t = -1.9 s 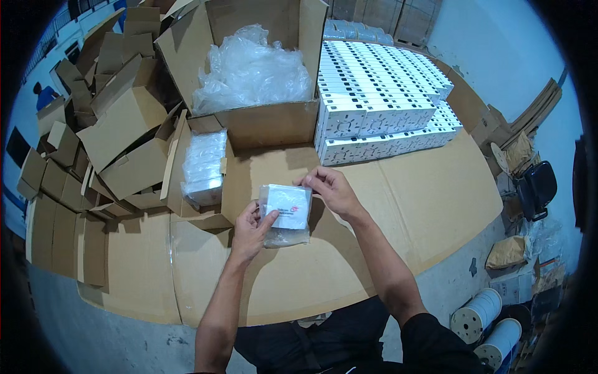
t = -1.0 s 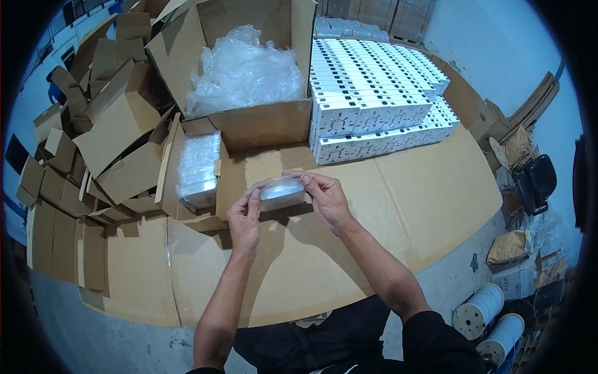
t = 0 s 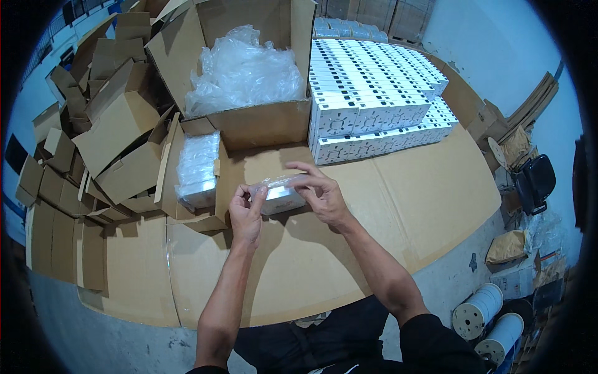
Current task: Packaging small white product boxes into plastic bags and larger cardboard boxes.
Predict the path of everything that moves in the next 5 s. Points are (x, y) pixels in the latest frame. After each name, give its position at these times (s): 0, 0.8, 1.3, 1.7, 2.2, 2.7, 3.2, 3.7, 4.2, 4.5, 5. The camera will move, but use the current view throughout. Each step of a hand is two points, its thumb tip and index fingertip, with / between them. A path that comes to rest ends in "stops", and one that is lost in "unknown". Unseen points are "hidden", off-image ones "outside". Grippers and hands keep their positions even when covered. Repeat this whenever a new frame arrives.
white box in clear plastic bag: (282, 196) (284, 197) (285, 197) (242, 158) (193, 190) (195, 199) stops
small white box with logo: hidden hidden hidden hidden hidden hidden hidden hidden (428, 99) (427, 108) (431, 140)
left hand: (263, 187)/(258, 193) (282, 201)/(277, 185) (281, 206)/(272, 189) (288, 275)/(266, 247) (289, 276)/(266, 247) (289, 276)/(265, 247) (288, 262)/(265, 234) (284, 191)/(280, 177) (279, 183)/(275, 169) stops
right hand: (301, 183)/(294, 174) (299, 192)/(290, 184) (302, 194)/(296, 185) (273, 164)/(271, 155) (221, 183)/(215, 170) (215, 194)/(211, 190) (249, 193)/(236, 148) (439, 108)/(436, 98) (424, 105)/(426, 91) (429, 111)/(427, 98) (436, 146)/(440, 135)

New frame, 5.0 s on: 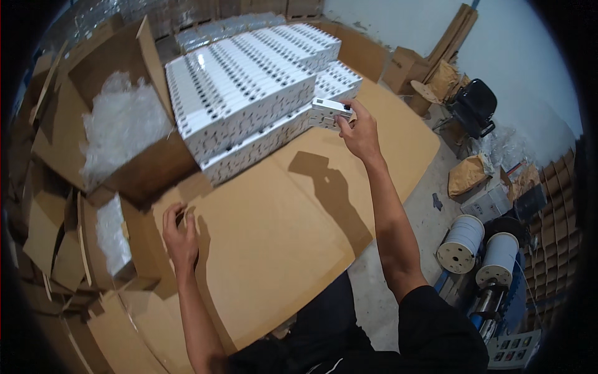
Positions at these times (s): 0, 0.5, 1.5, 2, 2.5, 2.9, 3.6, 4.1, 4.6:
small white box with logo: (330, 113) (190, 215) (185, 214) (177, 218) stops
clear plastic bag: hidden hidden hidden hidden (116, 92) (115, 89) (152, 199) (207, 252) (214, 260)
left hand: (190, 217)/(183, 205) (163, 223)/(174, 215) (186, 232)/(169, 213) (142, 198)/(138, 192) (112, 110)/(115, 101) (105, 75)/(107, 74) (114, 196)/(118, 190) (171, 236)/(174, 235) (189, 241)/(191, 242)
right hand: (339, 117)/(340, 103) (203, 210)/(197, 199) (207, 217)/(201, 192) (232, 227)/(223, 212) unknown

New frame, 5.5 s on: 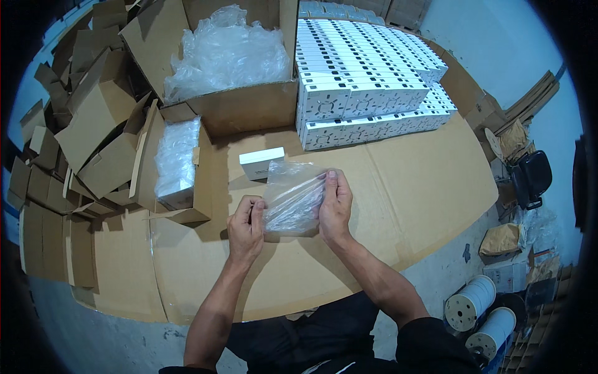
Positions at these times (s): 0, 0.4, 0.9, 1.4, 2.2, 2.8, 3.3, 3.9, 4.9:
small white box with logo: (262, 163) (262, 163) (262, 163) (262, 163) (262, 163) (262, 163) (271, 145) (275, 152) (273, 197)
clear plastic bag: (293, 199) (278, 207) (284, 199) (273, 202) (274, 198) (269, 189) (270, 200) (266, 199) (272, 197)
left hand: (260, 201)/(263, 206) (256, 196)/(257, 194) (286, 221)/(272, 198) (284, 215)/(268, 196) (285, 221)/(268, 192) (277, 221)/(265, 196) (271, 231)/(261, 202) (269, 230)/(259, 200) (261, 195)/(259, 187)
right hand: (330, 173)/(317, 181) (302, 184)/(298, 191) (332, 150)/(326, 151) (282, 186)/(281, 177) (277, 197)/(268, 192) (293, 160)/(285, 139) (294, 157)/(301, 145) (302, 155)/(312, 150) (290, 170)/(290, 171)

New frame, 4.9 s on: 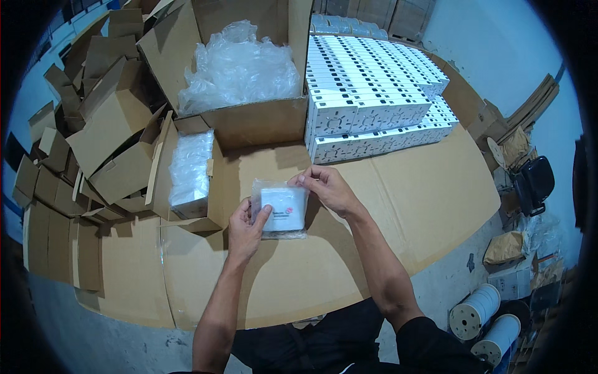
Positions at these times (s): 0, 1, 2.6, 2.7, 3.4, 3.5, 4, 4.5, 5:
small white box with logo: (282, 209) (279, 187) (285, 192) (285, 193) (291, 190) (289, 190) (284, 193) (266, 160) (189, 198)
clear plastic bag: (280, 209) (275, 181) (283, 188) (283, 189) (289, 190) (287, 190) (282, 193) (261, 159) (185, 199)
left hand: (271, 207)/(268, 199) (244, 177)/(256, 171) (262, 177)/(255, 187) (262, 177)/(256, 188) (282, 195)/(282, 182) (279, 195)/(278, 179) (280, 197)/(274, 178) (292, 275)/(269, 246) (294, 277)/(271, 249)
right hand: (299, 182)/(298, 184) (295, 183)/(292, 169) (298, 189)/(292, 176) (297, 191)/(292, 180) (296, 188)/(296, 178) (297, 188)/(296, 178) (302, 190)/(297, 179) (296, 168)/(295, 156) (222, 194)/(217, 181)

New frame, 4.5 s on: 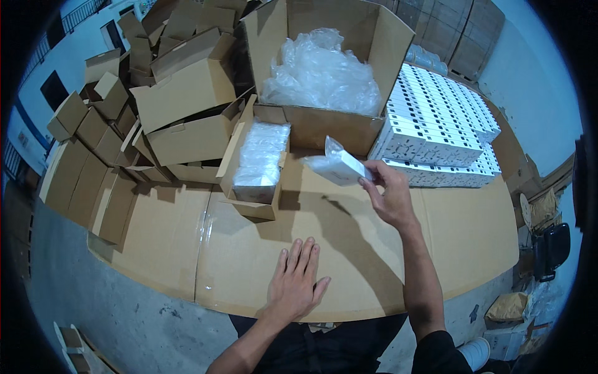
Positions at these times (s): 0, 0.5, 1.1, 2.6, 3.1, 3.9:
small white box with logo: (340, 167) (261, 182) (247, 197) stops
clear plastic bag: (335, 165) (257, 183) (245, 196) stops
small white box with logo: hidden hidden hidden (481, 146) (469, 163) (357, 194)
left hand: (327, 278)/(314, 246) (329, 281)/(315, 250) (330, 280)/(316, 250) (332, 192)/(334, 181) (333, 193)/(334, 182) (328, 180)/(337, 184)
right hand: (361, 182)/(362, 171) (291, 187)/(289, 174) (268, 204)/(266, 195) (480, 155)/(479, 143) (475, 171)/(477, 157) (372, 199)/(372, 188)

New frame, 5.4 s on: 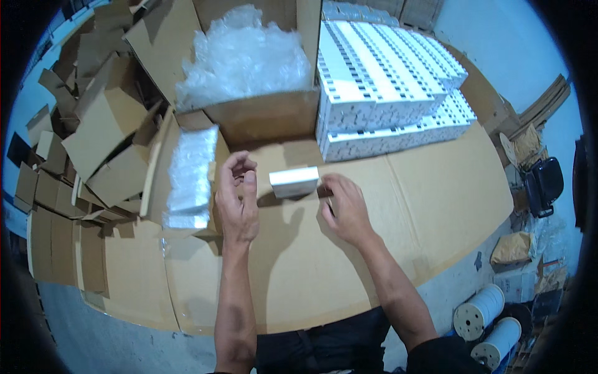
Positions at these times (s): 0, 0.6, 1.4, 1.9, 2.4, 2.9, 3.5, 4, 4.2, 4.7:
clear plastic bag: hidden (238, 37) (290, 213) (296, 221) (302, 235) (309, 220) (312, 215) (290, 207) (298, 223) (297, 227)
left hand: (256, 171)/(247, 154) (235, 36)/(231, 29) (279, 209)/(281, 196) (292, 223)/(292, 215) (276, 217)/(279, 215) (267, 223)/(261, 221) (282, 227)/(286, 234) (283, 224)/(288, 217) (282, 227)/(287, 222) (269, 214)/(266, 212)
right hand: (326, 204)/(325, 182) (323, 207)/(322, 191) (327, 198)/(326, 194) (308, 225)/(312, 222) (315, 218)/(318, 220) (339, 192)/(336, 204) (352, 190)/(344, 200) (332, 207)/(336, 204) (318, 210)/(321, 209) (330, 205)/(325, 213)

